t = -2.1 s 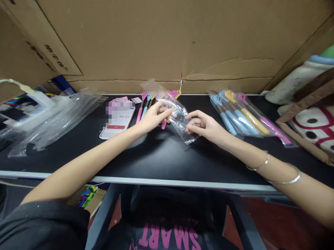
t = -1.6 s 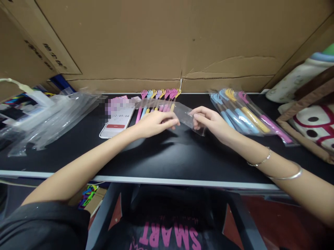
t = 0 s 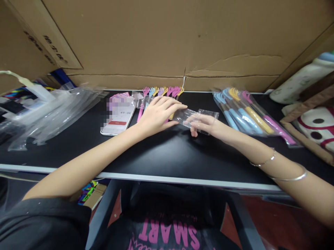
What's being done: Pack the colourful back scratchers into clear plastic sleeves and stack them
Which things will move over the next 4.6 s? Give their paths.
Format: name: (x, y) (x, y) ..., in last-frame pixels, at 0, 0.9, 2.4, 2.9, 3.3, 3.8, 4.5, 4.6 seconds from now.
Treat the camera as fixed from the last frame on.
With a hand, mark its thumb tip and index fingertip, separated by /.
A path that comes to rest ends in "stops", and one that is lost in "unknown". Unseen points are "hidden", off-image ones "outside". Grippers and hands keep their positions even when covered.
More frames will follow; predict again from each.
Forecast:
clear plastic sleeve: (176, 113) (155, 98) (149, 102) (149, 103) (145, 102) (149, 110) (152, 112) (155, 112)
yellow back scratcher: (176, 102) (176, 102) (206, 117) (209, 107) (219, 107) (215, 117) (207, 119) (205, 119)
left hand: (178, 121)/(184, 107) (173, 107)/(173, 96) (169, 110)/(170, 100) (169, 111)/(169, 98) (166, 111)/(166, 99) (169, 120)/(170, 108) (172, 123)/(174, 112) (173, 124)/(174, 112)
right hand: (189, 124)/(185, 124) (190, 112)/(186, 112) (205, 119)/(208, 115) (212, 110)/(210, 108) (223, 112)/(222, 110) (220, 120)/(216, 119) (211, 123)/(209, 121) (208, 123)/(205, 121)

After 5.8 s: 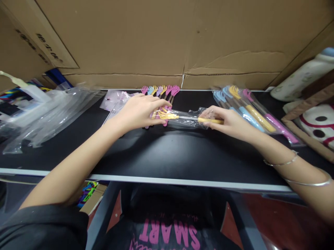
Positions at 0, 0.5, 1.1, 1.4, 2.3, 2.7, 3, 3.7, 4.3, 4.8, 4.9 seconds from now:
clear plastic sleeve: (163, 115) (172, 115) (178, 122) (178, 123) (183, 124) (184, 125) (189, 114) (189, 116) (191, 109) stops
yellow back scratcher: (192, 119) (192, 118) (191, 120) (187, 122) (181, 121) (180, 123) (186, 113) (186, 115) (186, 110) stops
left hand: (166, 120)/(168, 106) (170, 121)/(173, 109) (175, 123)/(183, 116) (172, 119)/(182, 116) (173, 121)/(184, 117) (176, 126)/(185, 116) (165, 114)/(170, 104) (161, 115)/(169, 109) (167, 117)/(168, 107) (169, 114)/(168, 111) (169, 115)/(167, 113)
right hand: (202, 123)/(199, 120) (203, 123)/(202, 119) (202, 128)/(208, 119) (202, 132)/(200, 122) (201, 123)/(199, 117) (200, 122)/(196, 123) (206, 115)/(205, 115) (209, 111)/(206, 113) (223, 98)/(210, 104) (222, 97)/(209, 103) (221, 98)/(209, 101)

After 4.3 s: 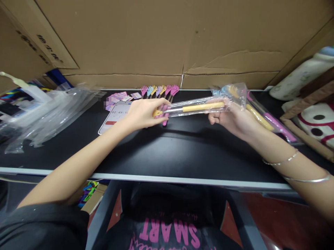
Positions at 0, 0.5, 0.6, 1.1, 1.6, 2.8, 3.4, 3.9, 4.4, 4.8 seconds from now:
clear plastic sleeve: (190, 108) (190, 110) (190, 109) (191, 104) (211, 93) (189, 117) (188, 118) (188, 118) (186, 117) (184, 117)
yellow back scratcher: (185, 109) (186, 111) (185, 109) (185, 106) (203, 93) (189, 121) (187, 121) (187, 123) (185, 122) (183, 121)
left hand: (166, 117)/(167, 106) (169, 114)/(167, 111) (169, 115)/(167, 113) (169, 113)/(167, 111) (181, 96)/(181, 93) (187, 139)/(190, 131) (194, 148)/(188, 134) (193, 140)/(186, 139) (191, 133)/(184, 135) (186, 133)/(180, 134)
right hand: (221, 98)/(209, 104) (221, 96)/(208, 102) (220, 97)/(208, 100) (212, 107)/(207, 101) (249, 91)/(233, 92) (199, 144)/(194, 139) (196, 140)/(196, 141) (195, 137)/(200, 139) (192, 135)/(194, 135) (190, 133)/(191, 133)

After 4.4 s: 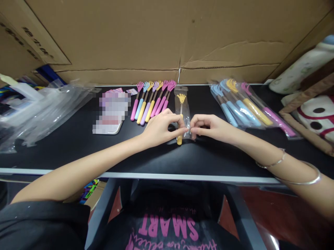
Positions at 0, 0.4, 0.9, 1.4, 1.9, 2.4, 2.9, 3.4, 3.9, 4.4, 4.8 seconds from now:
left hand: (188, 129)/(180, 131) (183, 129)/(177, 130) (183, 128)/(184, 124) (184, 129)/(181, 128) (183, 135)/(180, 128) (182, 135)/(180, 129) (181, 135)/(180, 129) (181, 135)/(181, 128) (175, 129)/(182, 128) (181, 130)/(180, 128) (181, 129)/(178, 127)
right hand: (188, 131)/(191, 130) (187, 128)/(188, 129) (187, 129)/(189, 124) (188, 129)/(188, 130) (187, 135)/(188, 130) (186, 139)/(183, 137) (194, 141)/(183, 141) (200, 143)/(187, 141) (201, 143)/(188, 140) (198, 142)/(188, 139) (193, 139)/(187, 135)

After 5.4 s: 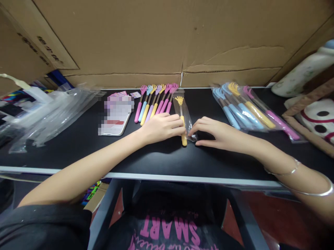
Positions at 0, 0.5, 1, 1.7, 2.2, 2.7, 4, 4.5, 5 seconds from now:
clear plastic sleeve: (183, 116) (183, 117) (186, 113) (198, 101) (175, 107) (176, 104) (182, 103) (183, 110) (182, 109)
yellow back scratcher: (182, 119) (183, 120) (187, 117) (201, 98) (178, 106) (180, 105) (185, 109) stops
left hand: (184, 131)/(179, 131) (185, 128)/(179, 131) (191, 125)/(188, 126) (178, 122)/(187, 116) (185, 117)/(189, 119) (189, 123)/(185, 118) (188, 128)/(186, 120) stops
right hand: (195, 144)/(189, 138) (191, 142)/(190, 137) (190, 135)/(190, 125) (216, 106)/(222, 101) (205, 110)/(204, 110) (192, 126)/(199, 122) (190, 126)/(192, 115) (196, 143)/(184, 111) (191, 139)/(184, 116)

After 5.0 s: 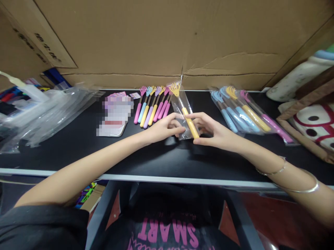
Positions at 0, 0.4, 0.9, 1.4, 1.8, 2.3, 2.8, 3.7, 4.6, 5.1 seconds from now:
clear plastic sleeve: (183, 111) (186, 114) (231, 81) (271, 108) (264, 111) stops
yellow back scratcher: (185, 112) (188, 114) (236, 79) (274, 108) (267, 111) stops
left hand: (190, 131)/(185, 123) (189, 136)/(188, 125) (185, 142)/(189, 144) (184, 142)/(188, 144) (183, 140)/(186, 143) (183, 139)/(188, 142) (182, 138)/(187, 141) (106, 96)/(110, 95) (92, 122)/(92, 115) (89, 117)/(88, 111)
right hand: (191, 141)/(184, 118) (192, 130)/(189, 123) (243, 97)/(235, 89) (285, 115)/(278, 113) (276, 124)/(266, 113) (251, 111)/(244, 107) (187, 130)/(190, 133) (191, 132)/(186, 133) (190, 133)/(184, 131) (190, 132)/(184, 130)

